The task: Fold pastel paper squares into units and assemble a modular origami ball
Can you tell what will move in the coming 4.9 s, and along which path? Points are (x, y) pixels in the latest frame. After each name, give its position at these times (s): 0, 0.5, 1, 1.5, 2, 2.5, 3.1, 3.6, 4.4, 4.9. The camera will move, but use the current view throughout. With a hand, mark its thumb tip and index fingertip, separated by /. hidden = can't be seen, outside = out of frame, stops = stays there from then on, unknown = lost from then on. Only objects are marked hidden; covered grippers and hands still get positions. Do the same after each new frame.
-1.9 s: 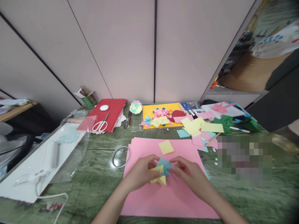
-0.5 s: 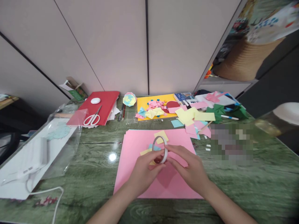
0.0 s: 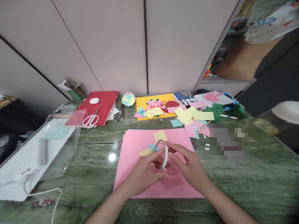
blue and yellow origami assembly: (149, 152) (149, 152) (149, 152) (149, 152) (149, 152) (149, 152) (150, 155) (156, 156) (159, 156) (160, 159)
thin white tape roll: (161, 154) (154, 151) (150, 147) (149, 147) (150, 147) (147, 141) (126, 135) stops
left hand: (170, 177)/(169, 148) (161, 161)/(165, 151) (156, 159)/(162, 147) (156, 159)/(162, 147) (157, 161)/(163, 148) (152, 153)/(156, 143) (145, 142)/(140, 129) (162, 158)/(159, 155) (163, 159)/(159, 154) (161, 158)/(156, 141)
right hand: (171, 155)/(164, 143) (170, 157)/(162, 152) (167, 156)/(163, 154) (166, 156)/(161, 153) (165, 156)/(164, 158) (174, 141)/(173, 143) (164, 150)/(162, 137) (170, 156)/(176, 139) (167, 159)/(175, 137) (170, 157)/(176, 134)

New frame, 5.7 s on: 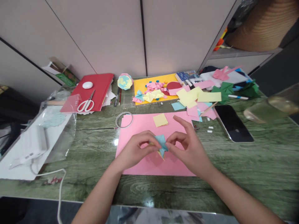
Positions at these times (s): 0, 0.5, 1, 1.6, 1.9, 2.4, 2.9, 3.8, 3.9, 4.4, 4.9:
left hand: (159, 148)/(161, 149) (163, 150)/(165, 142) (164, 154)/(162, 146) (162, 145)/(158, 145) (161, 149)/(162, 152) (161, 153)/(164, 157) (160, 151)/(163, 154) (163, 152)/(165, 154) (163, 152)/(164, 154) (162, 151)/(163, 154) (161, 151)/(162, 152)
right hand: (167, 143)/(173, 117) (169, 143)/(172, 118) (167, 144)/(170, 119) (167, 145)/(171, 119) (168, 146)/(172, 119) (166, 148)/(169, 120) (173, 148)/(169, 153) (174, 149)/(166, 152) (175, 150)/(167, 153) (178, 151)/(168, 153) (176, 151)/(166, 150)

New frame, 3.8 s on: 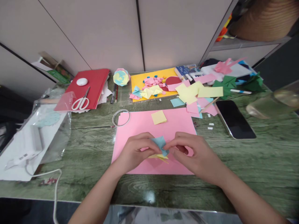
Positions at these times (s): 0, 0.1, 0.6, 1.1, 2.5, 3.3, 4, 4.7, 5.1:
blue and yellow origami assembly: (159, 148) (159, 148) (159, 148) (157, 146) (151, 142) (150, 142) (152, 145) (154, 143) (156, 140)
left hand: (160, 152)/(162, 154) (160, 152)/(162, 154) (159, 151)/(160, 154) (158, 151)/(159, 152) (157, 145)/(148, 124) (155, 144)/(149, 125) (158, 146)/(155, 132) (159, 143)/(155, 131) (157, 141)/(151, 124)
right hand: (172, 149)/(163, 152) (173, 150)/(164, 153) (176, 151)/(165, 153) (174, 151)/(163, 151) (167, 147)/(160, 146) (158, 147)/(161, 149) (161, 145)/(164, 151) (162, 141)/(165, 146) (163, 141)/(170, 148)

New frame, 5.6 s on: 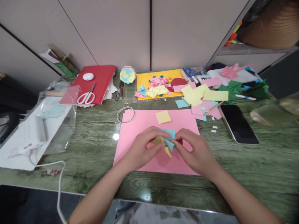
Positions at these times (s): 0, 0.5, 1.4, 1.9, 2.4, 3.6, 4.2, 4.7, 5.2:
blue and yellow origami assembly: (165, 141) (164, 141) (159, 136) (160, 134) (158, 135) (159, 137) stops
left hand: (165, 144)/(171, 138) (164, 143)/(166, 143) (162, 137)/(160, 133) (167, 141)/(162, 134) (162, 139)/(156, 121) (161, 143)/(163, 127) stops
right hand: (173, 141)/(179, 148) (171, 142)/(174, 146) (170, 143)/(173, 141) (173, 141)/(172, 139) (174, 142)/(169, 143) (170, 141)/(168, 141) (171, 142)/(167, 143) stops

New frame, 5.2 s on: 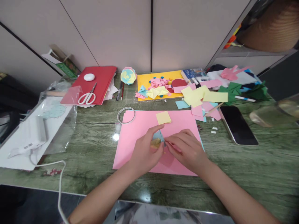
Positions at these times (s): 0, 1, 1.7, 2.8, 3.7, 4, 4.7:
left hand: (160, 143)/(163, 127) (162, 146)/(167, 130) (162, 144)/(168, 139) (165, 144)/(169, 137) (163, 139)/(165, 133) (164, 140)/(166, 135) (165, 142)/(169, 137)
right hand: (170, 143)/(166, 143) (172, 142)/(168, 144) (170, 143)/(167, 142) (168, 143)/(174, 148) (170, 140)/(171, 140) (170, 141)/(170, 142) (171, 143)/(171, 146)

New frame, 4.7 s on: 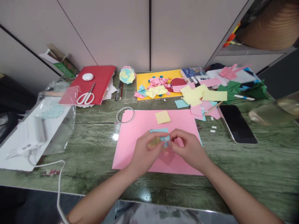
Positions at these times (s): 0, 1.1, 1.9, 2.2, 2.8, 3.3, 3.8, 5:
left hand: (164, 142)/(168, 136) (164, 144)/(169, 138) (164, 143)/(168, 136) (165, 143)/(167, 135) (164, 144)/(168, 137) (164, 140)/(163, 132) (165, 142)/(165, 133) (157, 135)/(160, 130)
right hand: (170, 143)/(170, 145) (173, 140)/(177, 146) (173, 141)/(176, 145) (173, 141)/(175, 149) (173, 141)/(173, 144) (174, 141)/(172, 144) (171, 140)/(169, 137) (199, 113)/(198, 113)

